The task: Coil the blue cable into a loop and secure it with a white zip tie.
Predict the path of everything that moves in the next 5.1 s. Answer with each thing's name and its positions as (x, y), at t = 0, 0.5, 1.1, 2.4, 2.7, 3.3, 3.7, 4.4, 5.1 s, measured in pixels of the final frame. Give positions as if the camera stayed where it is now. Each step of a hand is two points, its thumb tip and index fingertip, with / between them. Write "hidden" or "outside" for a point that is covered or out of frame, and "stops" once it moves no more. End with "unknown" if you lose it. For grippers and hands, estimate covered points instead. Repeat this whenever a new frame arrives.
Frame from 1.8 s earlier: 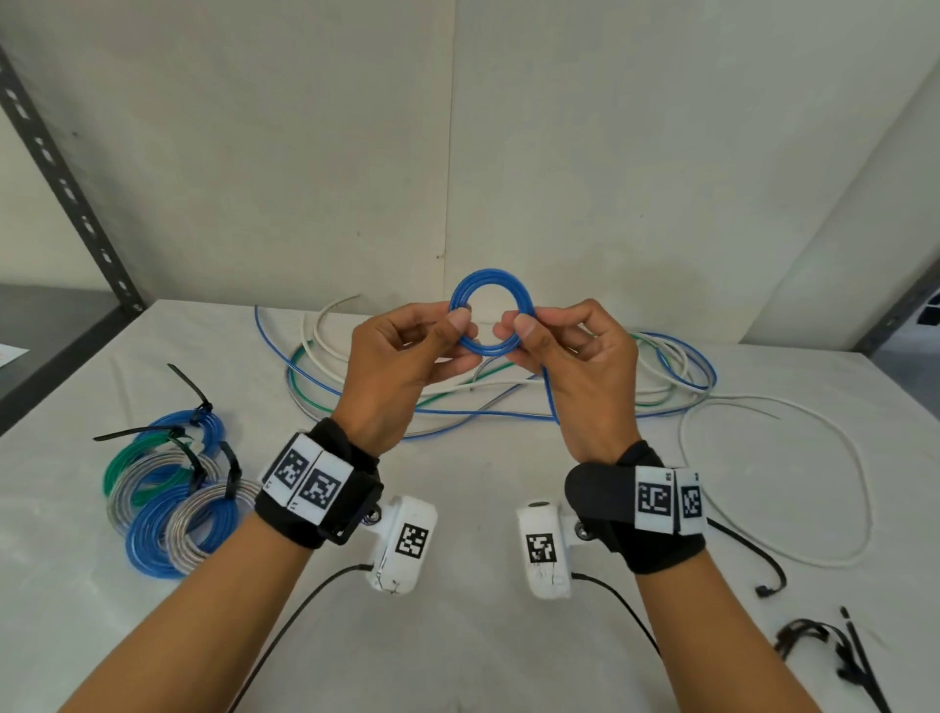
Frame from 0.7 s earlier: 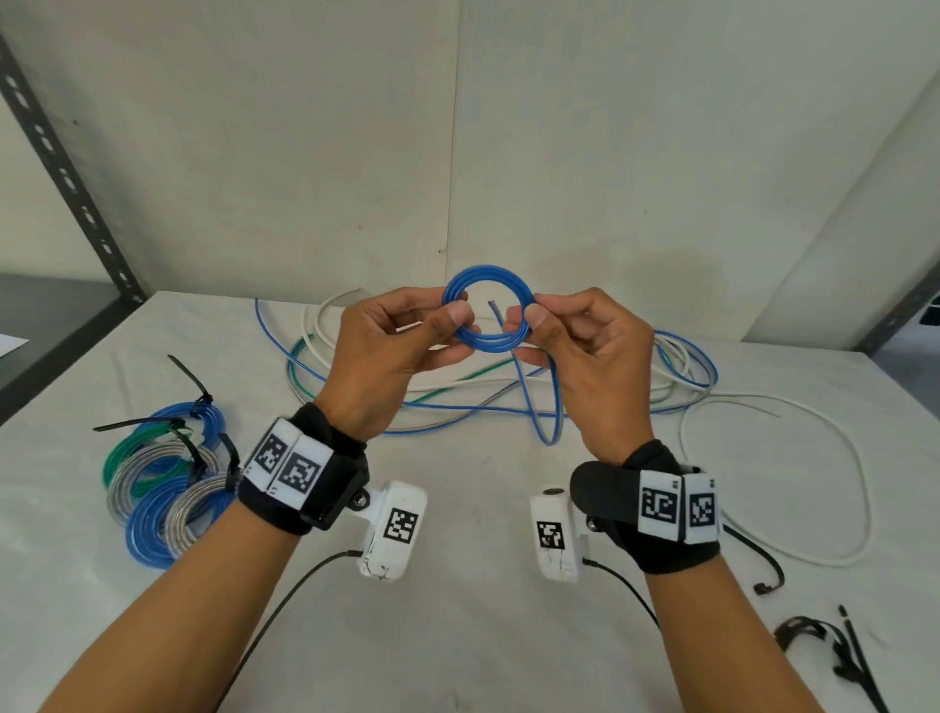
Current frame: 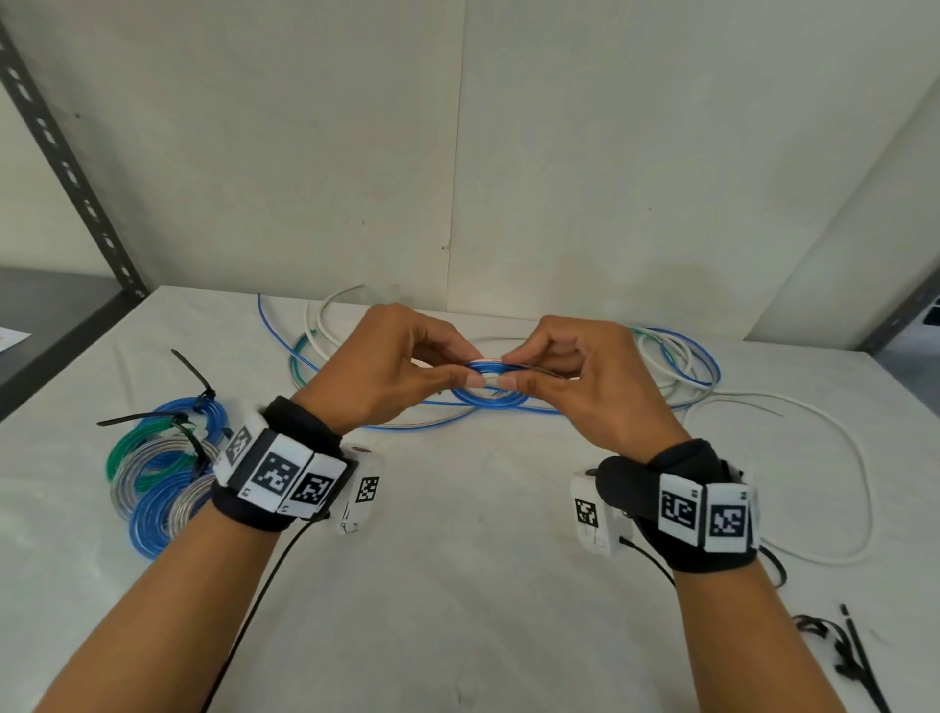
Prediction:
coiled blue cable with gray underside: (491, 385) (477, 305) (491, 326) (470, 292) (486, 288) (487, 318) (486, 330) (488, 313) (485, 403)
left hand: (479, 380)/(482, 366) (443, 294)/(448, 290) (470, 327)/(472, 295) (439, 288)/(448, 286) (450, 293)/(460, 286) (461, 324)/(465, 306) (460, 337)/(460, 320) (455, 318)/(459, 299) (478, 377)/(485, 364)
right hand: (504, 380)/(510, 370) (549, 303)/(553, 308) (523, 320)/(532, 312) (543, 302)/(545, 299) (535, 307)/(538, 303) (523, 320)/(535, 306) (520, 325)/(529, 311) (538, 306)/(540, 289) (509, 370)/(501, 362)

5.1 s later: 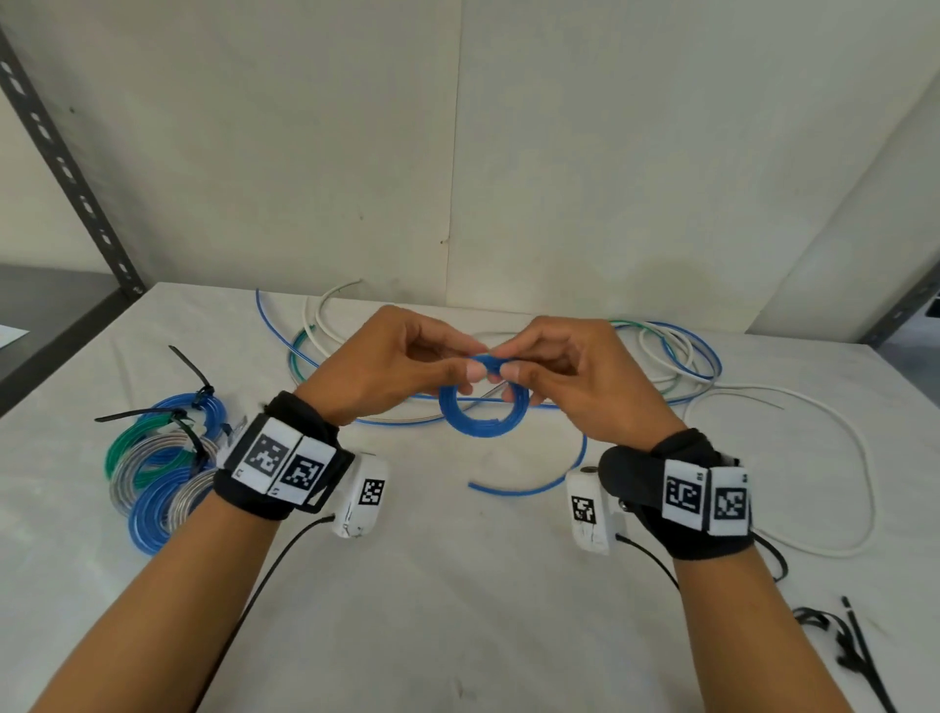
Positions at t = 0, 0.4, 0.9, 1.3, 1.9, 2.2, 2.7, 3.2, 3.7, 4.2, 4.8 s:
coiled blue cable with gray underside: (485, 397) (472, 339) (482, 300) (493, 309) (458, 320) (464, 291) (475, 290) (482, 291) (475, 361) (464, 314) (485, 301)
left hand: (477, 371)/(484, 357) (452, 325)/(455, 322) (448, 292)/(458, 292) (464, 313)/(473, 310) (434, 307)/(441, 309) (430, 278)/(439, 277) (445, 286)/(455, 284) (453, 298)/(462, 293) (460, 363)/(461, 346) (443, 310)/(449, 301) (461, 303)/(467, 291)
right hand: (509, 364)/(501, 356) (539, 329)/(536, 305) (518, 314)/(536, 309) (522, 313)/(536, 301) (541, 321)/(541, 309) (517, 323)/(520, 317) (523, 314)/(526, 308) (525, 315)/(533, 305) (510, 353)/(513, 339) (533, 310)/(539, 311) (537, 301)/(540, 294)

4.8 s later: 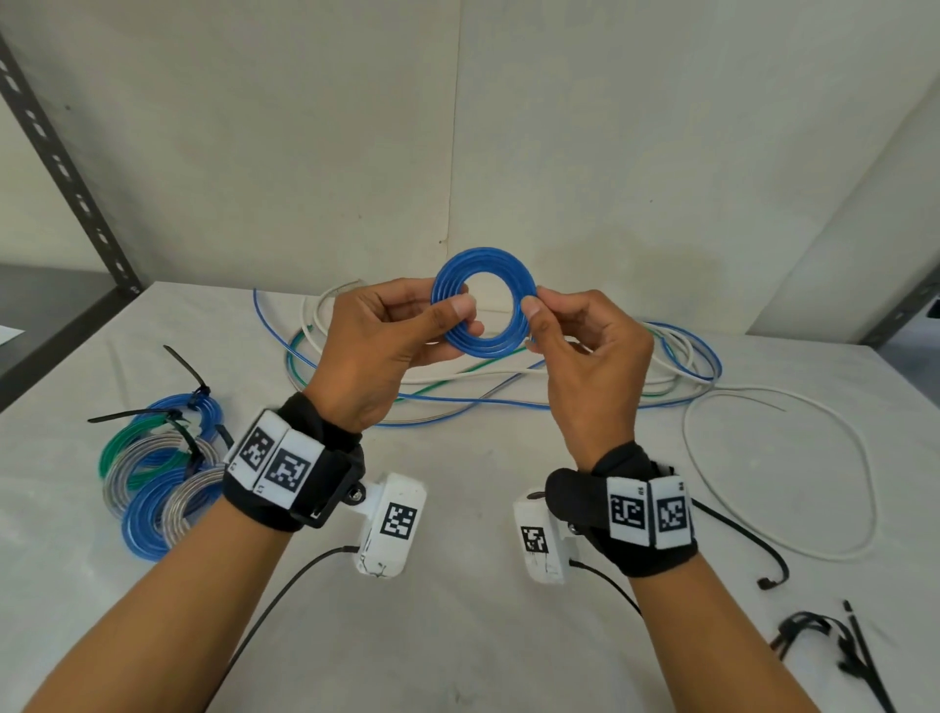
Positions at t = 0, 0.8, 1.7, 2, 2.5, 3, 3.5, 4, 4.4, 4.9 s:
coiled blue cable with gray underside: (483, 301) (480, 325) (473, 334) (478, 340) (556, 393) (790, 470) (825, 553) (764, 594) (740, 560) (607, 433)
white zip tie: hidden hidden hidden hidden hidden hidden hidden (850, 624) (805, 517) (743, 371)
left hand: (459, 303)/(464, 291) (467, 315)/(473, 308) (450, 325)/(457, 317) (453, 328)/(462, 322) (559, 313)/(552, 347) (789, 390)/(818, 432) (829, 465)/(848, 512) (783, 520)/(784, 550) (755, 487)/(753, 510) (601, 377)/(598, 395)
right hand: (536, 301)/(539, 294) (525, 313)/(529, 305) (496, 335)/(510, 299) (502, 340)/(515, 305) (575, 391)/(584, 348) (837, 480)/(844, 429) (873, 557)/(870, 504) (899, 651)/(850, 617) (933, 586)/(909, 567) (762, 427)/(755, 417)

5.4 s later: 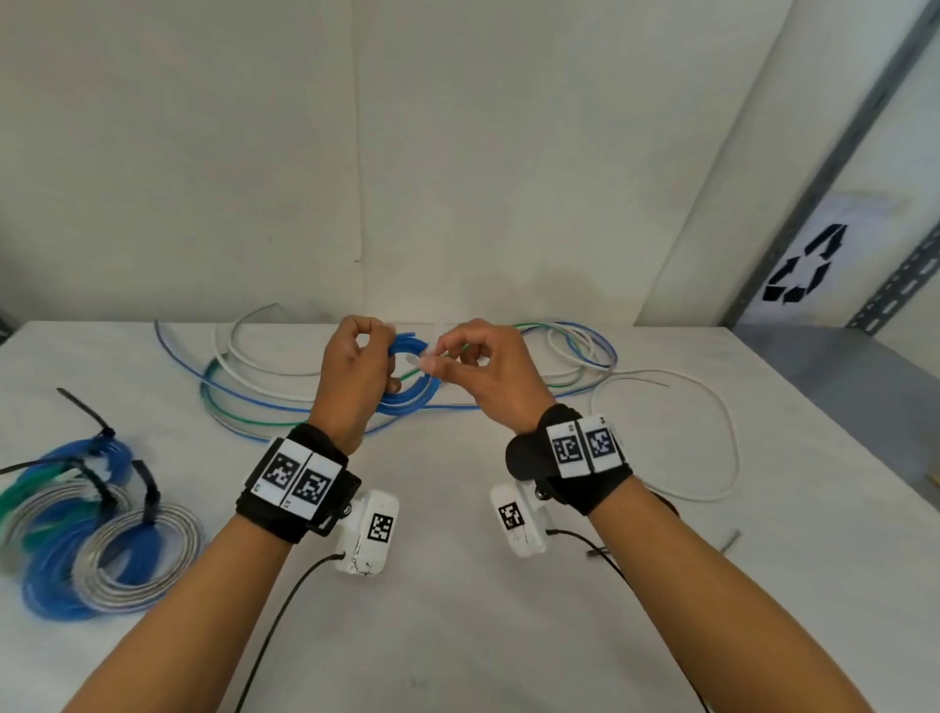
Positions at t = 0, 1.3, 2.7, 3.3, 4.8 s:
coiled blue cable with gray underside: (404, 375) (381, 365) (383, 346) (415, 369) (443, 398)
white zip tie: (420, 357) (401, 347) (414, 318) (436, 354) (461, 342)
left hand: (384, 327)/(387, 336) (393, 314)/(396, 330) (399, 308)/(401, 317) (422, 333)/(424, 344) (459, 351)/(457, 373)
right hand: (423, 362)/(433, 360) (409, 329)/(403, 377) (434, 308)/(425, 330) (447, 325)/(436, 330) (476, 292)/(463, 329)

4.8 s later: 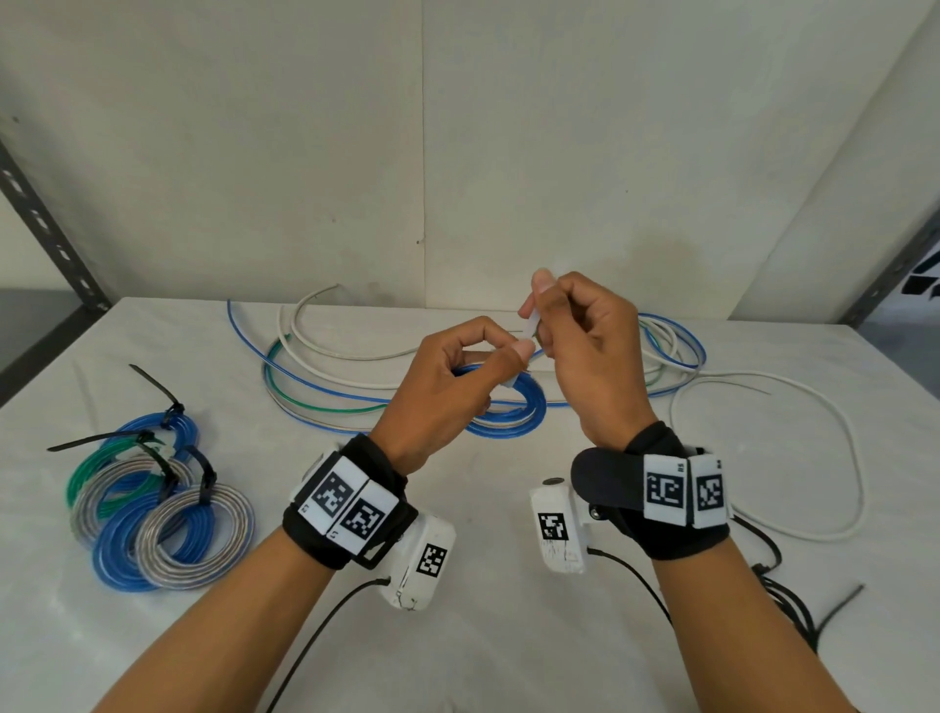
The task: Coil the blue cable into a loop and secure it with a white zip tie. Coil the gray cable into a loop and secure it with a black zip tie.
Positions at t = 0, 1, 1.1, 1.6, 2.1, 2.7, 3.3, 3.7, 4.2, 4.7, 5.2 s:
coiled blue cable with gray underside: (502, 400) (520, 403) (517, 399) (475, 339) (454, 342) (302, 369) (182, 463) (57, 584) (25, 591) stops
long gray and blue cable: (473, 406) (473, 406) (473, 406) (473, 406) (473, 406) (473, 406) (473, 406) (473, 406) (473, 406) (473, 406) (428, 423)
white zip tie: (527, 337) (550, 332) (547, 327) (471, 299) (461, 295) (283, 320) (223, 417) (97, 543) (54, 544) (60, 545) (66, 545)
left hand: (524, 347)/(520, 371) (532, 354)/(544, 374) (528, 350)/(540, 372) (458, 309)/(470, 317) (423, 336)/(436, 335) (331, 409)/(281, 328) (148, 490)/(177, 459) (39, 564)/(54, 546) outside/(11, 511) (153, 329)/(163, 326) (383, 417)/(381, 384)
right hand: (548, 279)/(529, 320) (564, 282)/(545, 317) (562, 281)/(540, 317) (501, 336)/(498, 327) (498, 334)/(479, 330) (332, 343)/(346, 347) (208, 430)/(236, 440) (101, 561)/(114, 549) (67, 572)/(101, 513) (213, 379)/(222, 369) (459, 417)/(451, 395)

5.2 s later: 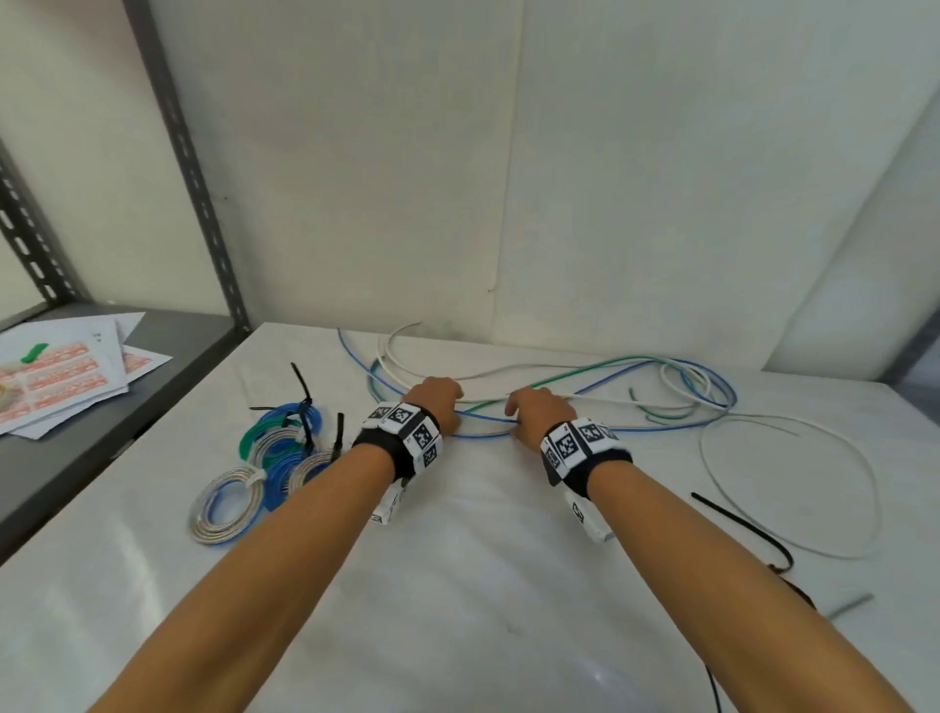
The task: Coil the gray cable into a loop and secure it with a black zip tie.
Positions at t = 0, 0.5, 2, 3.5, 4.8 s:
long gray and blue cable: (499, 419) (534, 360) (518, 356) (509, 349) (531, 330)
left hand: (458, 422)/(457, 398) (475, 348)/(472, 352) (500, 299)/(498, 308) (484, 308)/(471, 312) (520, 330)/(524, 317)
right hand: (518, 427)/(512, 410) (564, 382)/(557, 376) (546, 379)/(534, 376) (586, 349)/(599, 328) (566, 351)/(552, 338)

